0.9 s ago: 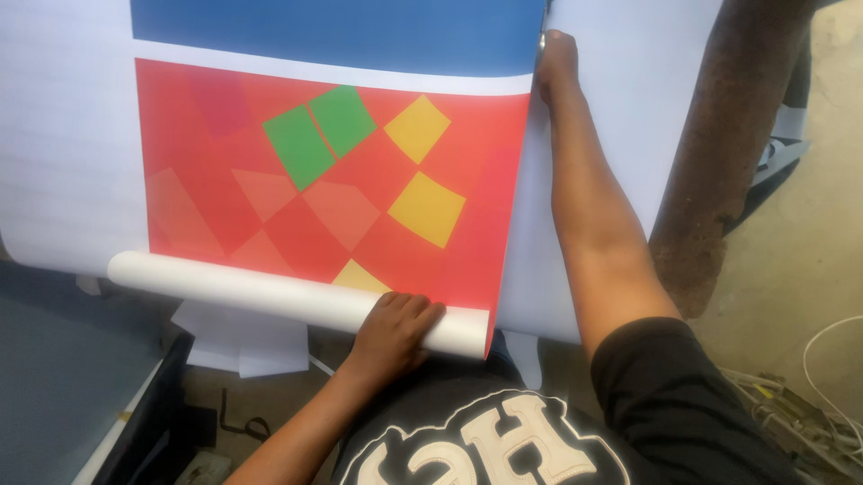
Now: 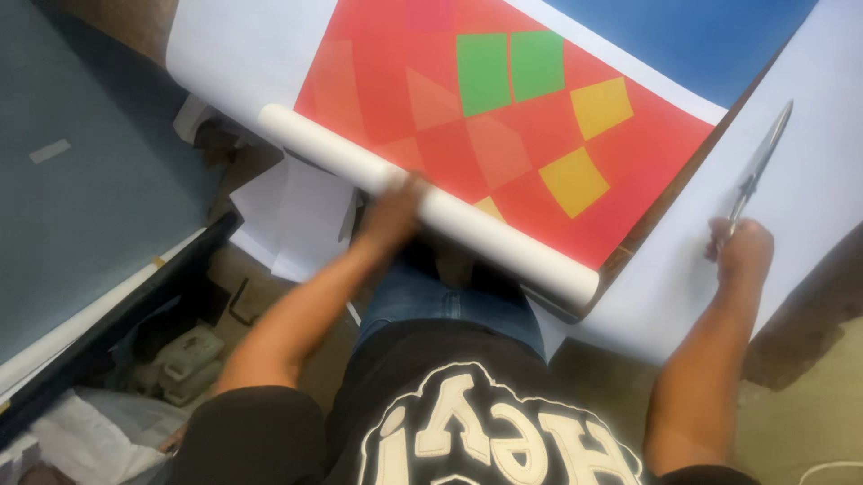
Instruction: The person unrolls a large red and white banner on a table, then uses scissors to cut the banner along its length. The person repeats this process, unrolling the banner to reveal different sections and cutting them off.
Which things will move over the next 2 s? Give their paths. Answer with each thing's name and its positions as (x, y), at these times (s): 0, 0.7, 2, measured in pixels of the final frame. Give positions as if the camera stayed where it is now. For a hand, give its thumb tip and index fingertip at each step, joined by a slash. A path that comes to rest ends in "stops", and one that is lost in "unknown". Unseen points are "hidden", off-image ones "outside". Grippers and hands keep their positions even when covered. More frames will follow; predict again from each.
metal scissors: (757, 172) (354, 202) (276, 154)
red and blue printed banner with rolled end: (492, 121) (450, 128) (428, 134)
left hand: (410, 218)/(432, 188) (325, 171)/(330, 147) (331, 182)/(339, 171)
right hand: (717, 225)/(712, 236) (336, 244)/(349, 262) (253, 189)/(258, 202)

